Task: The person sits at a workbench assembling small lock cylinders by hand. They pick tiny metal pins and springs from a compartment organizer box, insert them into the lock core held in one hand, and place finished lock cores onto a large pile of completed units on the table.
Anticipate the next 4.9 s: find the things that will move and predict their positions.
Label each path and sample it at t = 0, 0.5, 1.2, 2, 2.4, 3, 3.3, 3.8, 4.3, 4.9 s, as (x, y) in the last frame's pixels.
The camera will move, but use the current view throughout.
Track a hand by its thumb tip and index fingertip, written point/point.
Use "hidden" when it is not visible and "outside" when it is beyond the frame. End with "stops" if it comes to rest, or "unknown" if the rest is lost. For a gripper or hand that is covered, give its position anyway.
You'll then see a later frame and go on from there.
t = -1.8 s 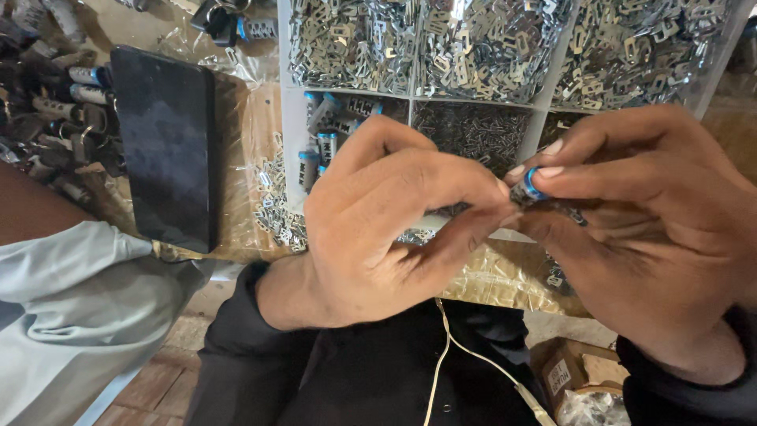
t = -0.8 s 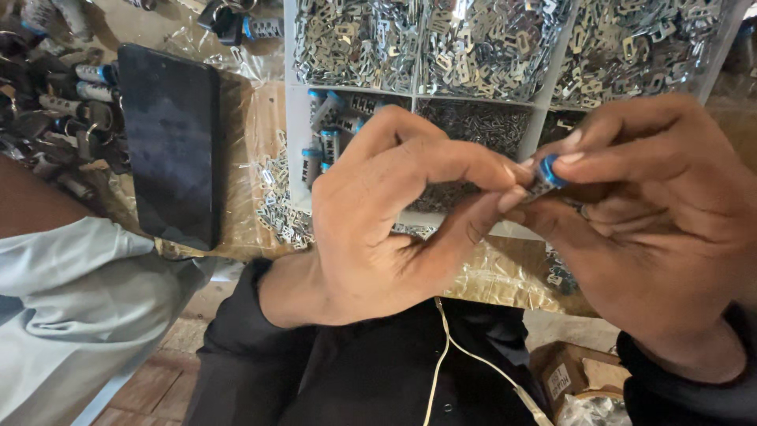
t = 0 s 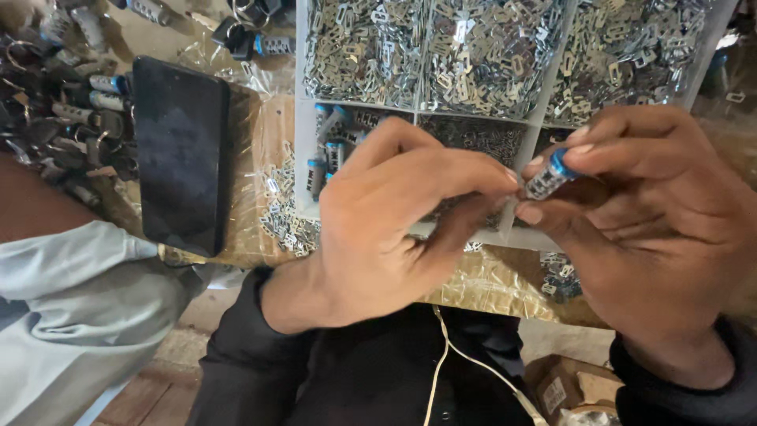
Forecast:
silver lock core with blue cap: (549, 176) (534, 195) (559, 172) (530, 384) (546, 352) outside (679, 355) (454, 367) (468, 339) (504, 364)
pair of black-headed keys on a ring: hidden hidden hidden hidden hidden (623, 301) (598, 304) stops
left hand: (481, 196)/(496, 177) (504, 204)/(485, 177) (466, 186)/(487, 158) (751, 273)/outside unknown
right hand: (533, 204)/(572, 160) (521, 211)/(552, 186) (538, 200)/(573, 144) (516, 400)/(555, 380) (525, 369)/(564, 351) (714, 374)/outside (642, 361)/(719, 340) (449, 393)/(467, 359) (456, 364)/(476, 328) (487, 388)/(510, 350)

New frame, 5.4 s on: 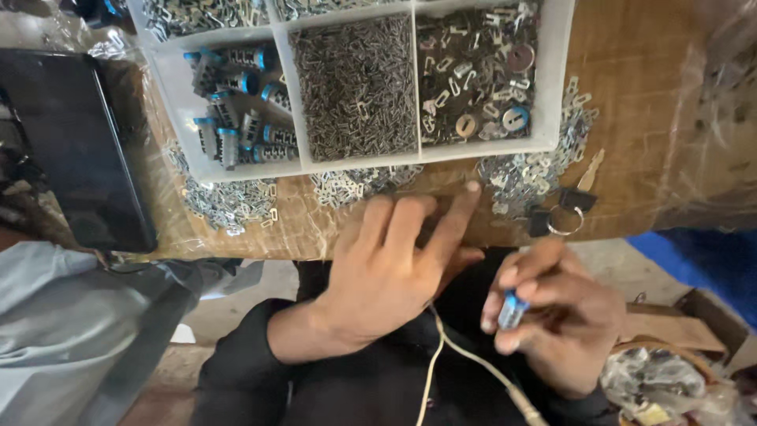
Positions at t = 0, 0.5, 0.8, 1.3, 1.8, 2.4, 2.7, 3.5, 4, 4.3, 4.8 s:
silver lock core with blue cap: (512, 310) (463, 306) (463, 293) (425, 311) (462, 322) (455, 314) (457, 313) (423, 297) (499, 319) (500, 323) (459, 297)
left hand: (461, 253)/(462, 201) (390, 285)/(384, 275) (442, 302)/(439, 290) (391, 311)/(389, 282) (420, 257)/(405, 205) (389, 265)/(387, 228) (378, 268)/(385, 246) (400, 323)/(403, 311) (477, 239)/(487, 179) (460, 252)/(466, 213) (416, 317)/(425, 310)
right hand: (505, 344)/(525, 299) (459, 335)/(474, 285) (454, 325)/(467, 278) (426, 340)/(429, 296) (454, 348)/(469, 304) (449, 339)/(462, 299) (444, 334)/(460, 292) (425, 329)/(426, 289) (494, 352)/(512, 311) (497, 358)/(516, 316) (451, 328)/(461, 284)

